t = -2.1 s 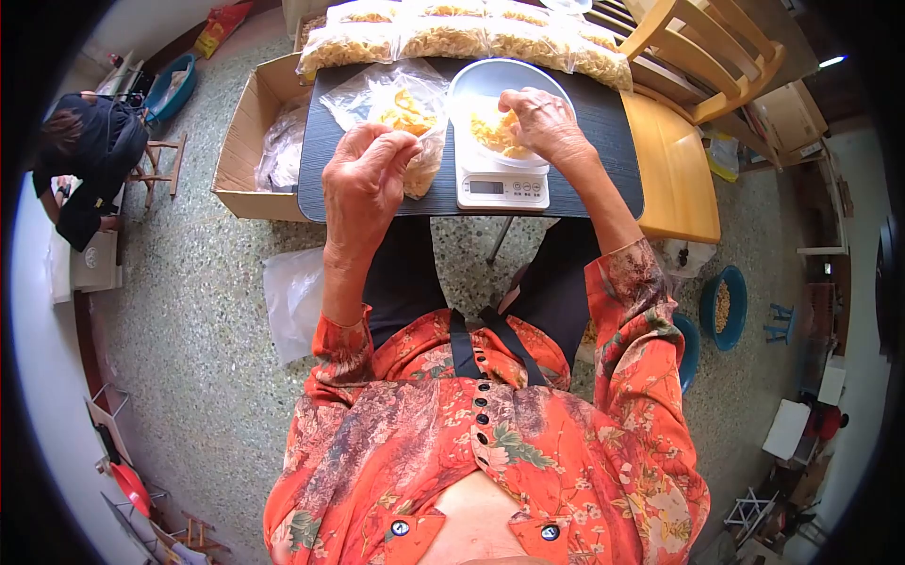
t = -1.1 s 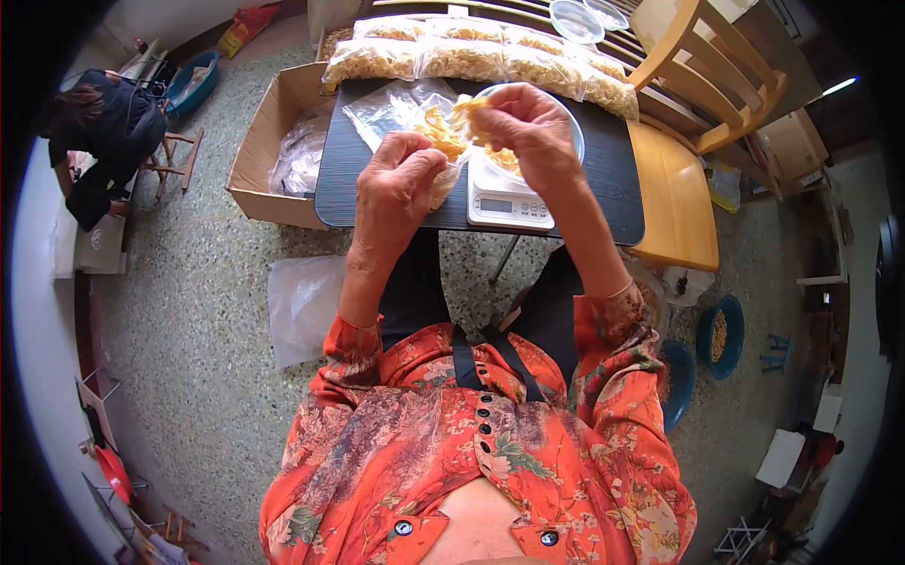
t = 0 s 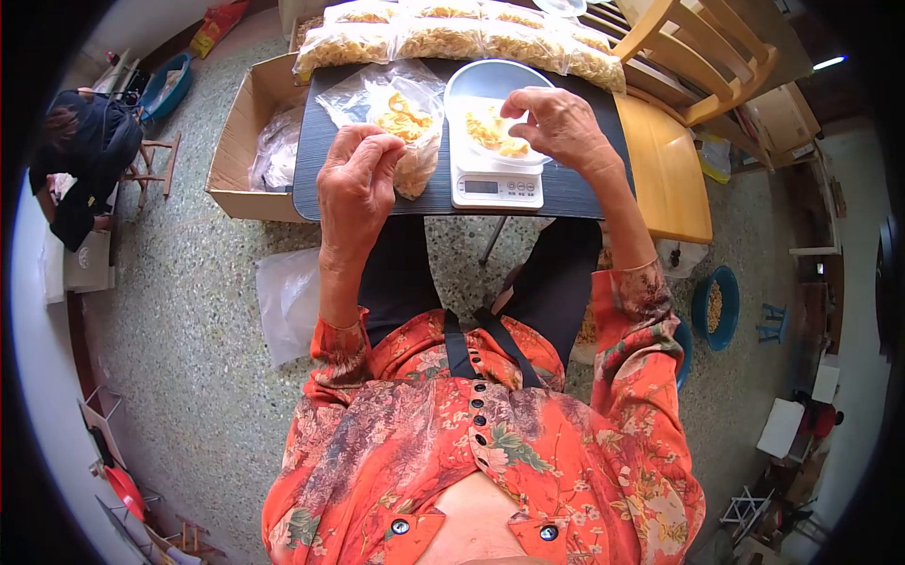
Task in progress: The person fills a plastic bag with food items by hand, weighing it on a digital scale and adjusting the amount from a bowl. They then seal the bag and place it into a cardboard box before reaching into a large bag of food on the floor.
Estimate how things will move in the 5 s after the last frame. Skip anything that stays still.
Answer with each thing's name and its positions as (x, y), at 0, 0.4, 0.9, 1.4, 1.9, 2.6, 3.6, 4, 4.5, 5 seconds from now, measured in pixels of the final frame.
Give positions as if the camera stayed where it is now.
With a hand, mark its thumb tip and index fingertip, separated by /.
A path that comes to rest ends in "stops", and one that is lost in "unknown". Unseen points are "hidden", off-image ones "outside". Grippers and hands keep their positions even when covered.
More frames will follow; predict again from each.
bunch of yellow food pieces: (493, 134) (489, 134) (485, 129) (521, 85) (409, 121) hidden hidden hidden hidden hidden
bunch of yellow food pieces: hidden hidden hidden hidden hidden (483, 124) (495, 126) (487, 86) (405, 118) hidden
right hand: (511, 128)/(505, 107) (508, 145)/(501, 124) (499, 129)/(493, 123) (518, 72)/(516, 68) (411, 136)/(410, 108) (482, 131)/(485, 92) (489, 113)/(486, 108) (490, 78)/(487, 70) (431, 96)/(416, 85) (433, 137)/(405, 125)

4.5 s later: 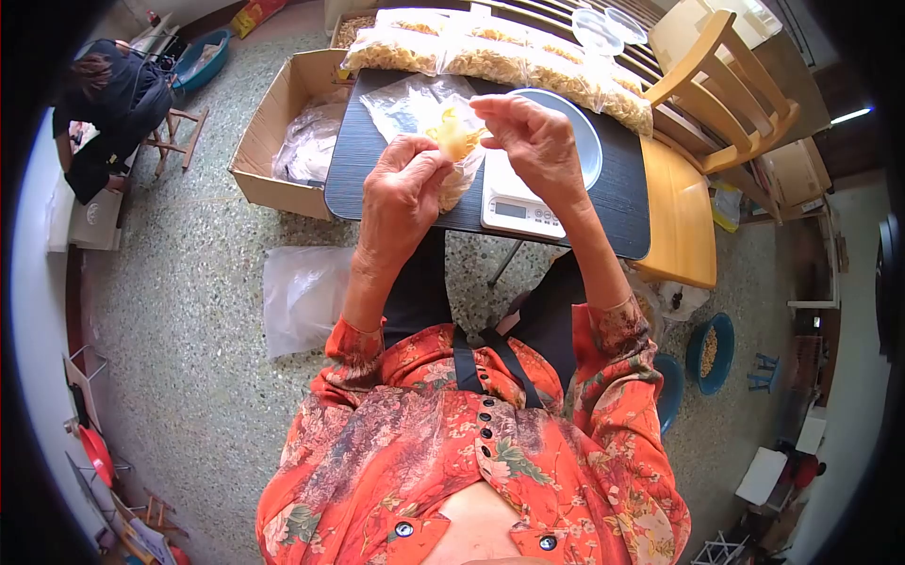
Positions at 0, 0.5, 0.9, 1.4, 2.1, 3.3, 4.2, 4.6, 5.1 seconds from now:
clear zip bag of yellow food pieces: (455, 155) (452, 160) (456, 153) (460, 150) (458, 147) (447, 149) (434, 152) (446, 155) (432, 162)
bunch of yellow food pieces: hidden hidden (539, 168) (526, 158) (519, 150) hidden hidden hidden hidden
left hand: (445, 170)/(448, 159) (446, 167)/(448, 159) (447, 169)/(450, 162) (448, 167)/(450, 159) (448, 168)/(450, 159) (438, 168)/(438, 159) (413, 148)/(413, 142) (427, 156)/(429, 150) (412, 147)/(409, 136)
right hand: (486, 118)/(472, 104) (478, 156)/(455, 140) (553, 171)/(549, 146) (538, 156)/(533, 142) (512, 158)/(519, 147) (501, 122)/(505, 116) (520, 150)/(525, 146) (459, 109)/(462, 100) (458, 132)/(463, 123)

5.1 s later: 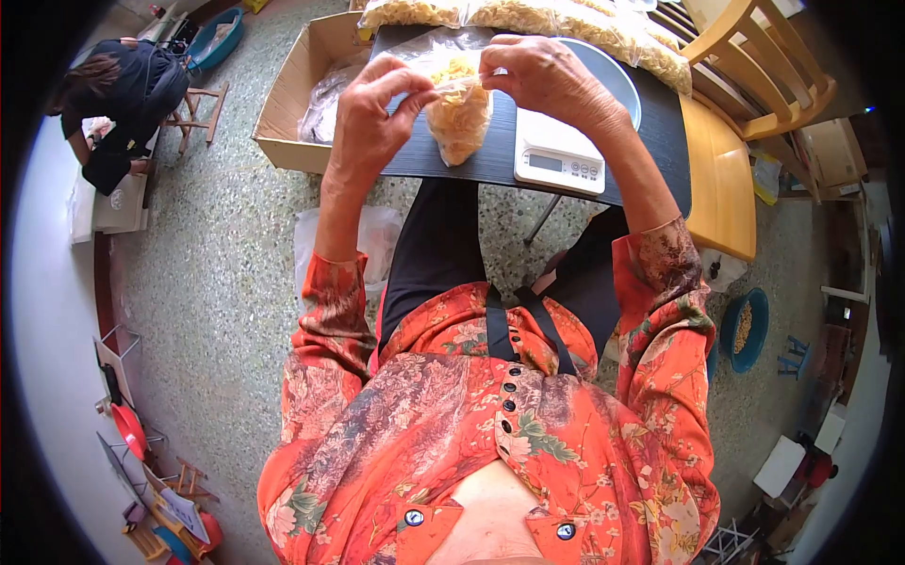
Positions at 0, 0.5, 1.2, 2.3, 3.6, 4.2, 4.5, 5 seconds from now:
clear zip bag of yellow food pieces: (457, 110) (448, 109) (453, 94) (456, 85) (453, 108) (458, 115) stops
left hand: (433, 95)/(429, 84) (460, 109)/(444, 76) (433, 90)/(431, 80) (462, 145)/(450, 87) (454, 113)/(440, 69) (460, 111)/(470, 78) (455, 102)/(454, 81) (435, 100)/(436, 90)
right hand: (484, 79)/(488, 70) (463, 90)/(483, 79) (474, 104)/(479, 93) (489, 71)/(493, 62) (484, 95)/(485, 90) (485, 99)/(488, 94) (487, 102)/(500, 95) (484, 92)/(500, 82)

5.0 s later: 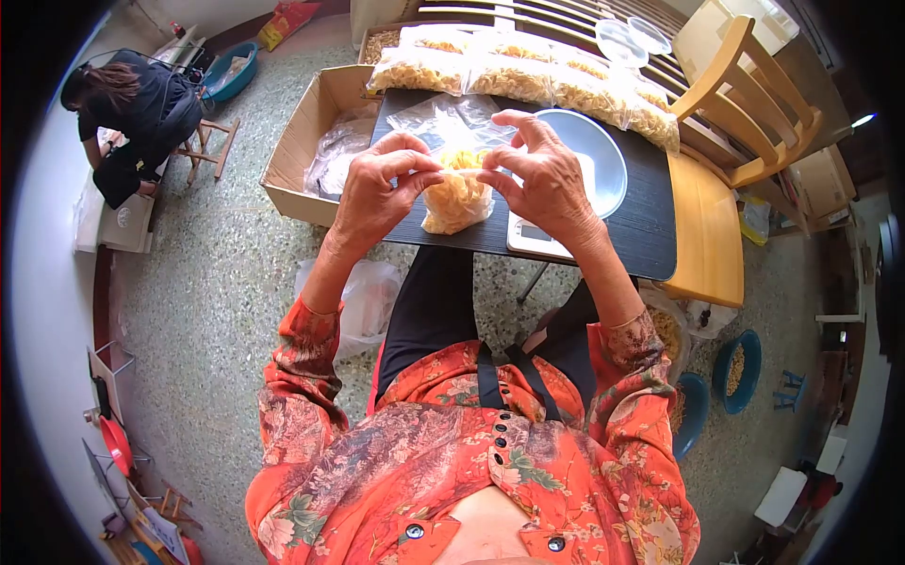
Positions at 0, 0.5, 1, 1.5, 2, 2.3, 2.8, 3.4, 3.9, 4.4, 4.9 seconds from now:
clear zip bag of yellow food pieces: (457, 194) (440, 208) (424, 215) (393, 233) (336, 229) (322, 214) (340, 143) (389, 104) (410, 126) (399, 140) (400, 141)
empty clear zip bag: (450, 120) (450, 120) (450, 120) (450, 120) (451, 124) (455, 147) (455, 181) (447, 198) stops
left hand: (437, 178)/(438, 169) (424, 172)/(426, 164) (418, 183)/(420, 162) (386, 213)/(385, 199) (301, 213)/(299, 212) (283, 190)/(280, 188) (288, 119)/(294, 126) (394, 118)/(391, 108) (441, 154)/(438, 146) (366, 124)/(378, 124) (380, 131)/(380, 129)
right hand: (481, 172)/(496, 162) (469, 178)/(476, 169) (457, 184)/(453, 175) (397, 201)/(399, 193) (407, 165)/(428, 132) (423, 183)/(431, 167) (425, 223)/(425, 211) (414, 119)/(413, 113) (447, 117)/(442, 116) (444, 117)/(432, 122) (441, 123)/(446, 132)

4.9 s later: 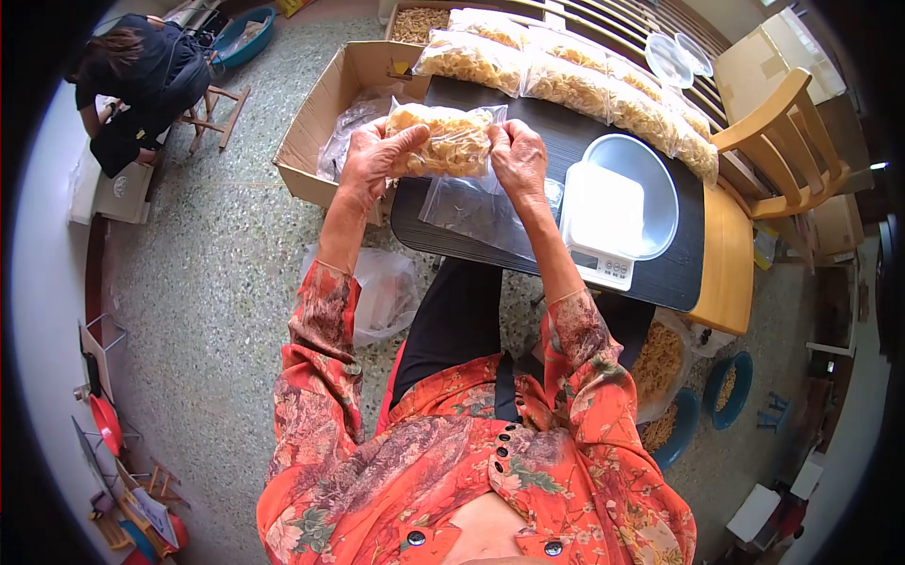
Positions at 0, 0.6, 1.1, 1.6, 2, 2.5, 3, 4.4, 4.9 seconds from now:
clear zip bag of yellow food pieces: (444, 140) (458, 100) (462, 99) (461, 100) (458, 102) (463, 101) (465, 104) (462, 101) (472, 103)
left hand: (425, 127)/(422, 122) (430, 91)/(428, 90) (433, 88)/(423, 86) (433, 86)/(420, 87) (426, 85)/(418, 89) (476, 111)/(467, 76) (484, 122)/(473, 82) (499, 122)/(489, 83) (496, 105)/(482, 70)
right hand: (491, 125)/(493, 135) (503, 95)/(508, 105) (504, 96)/(511, 104) (505, 94)/(510, 101) (500, 95)/(506, 102) (503, 97)/(509, 105) (505, 100)/(508, 106) (516, 123)/(515, 107) (510, 256)/(508, 248)

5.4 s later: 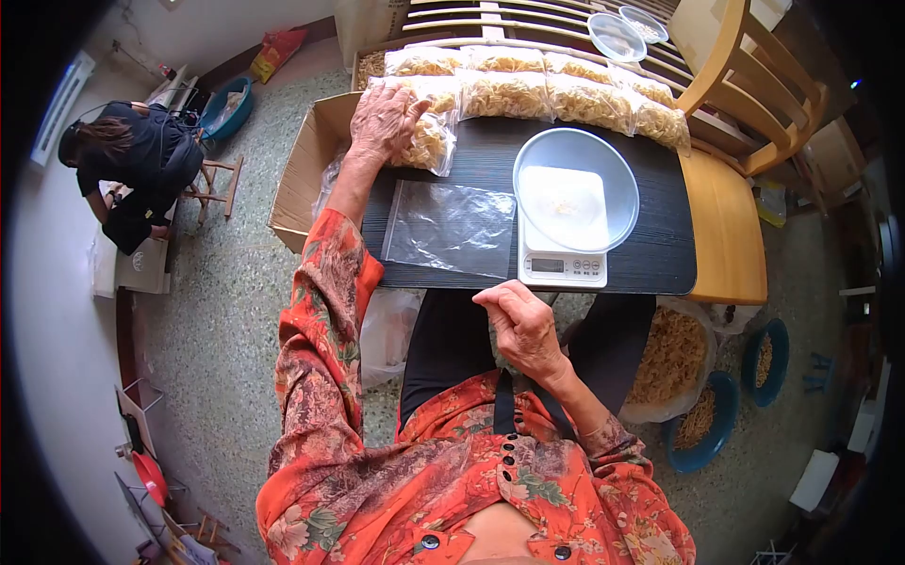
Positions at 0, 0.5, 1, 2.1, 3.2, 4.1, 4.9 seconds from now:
left hand: (425, 103)/(405, 87) (413, 88)/(404, 85) (420, 93)/(408, 86) (453, 238)/(454, 224) (541, 350)/(540, 354) (547, 360)/(543, 359) (544, 364)/(540, 362)
right hand: (486, 303)/(483, 299) (547, 290)/(545, 280) (680, 169)/(693, 156) (690, 297)/(697, 289) (612, 354)/(621, 344) (616, 320)/(636, 322) (609, 347)/(616, 336)

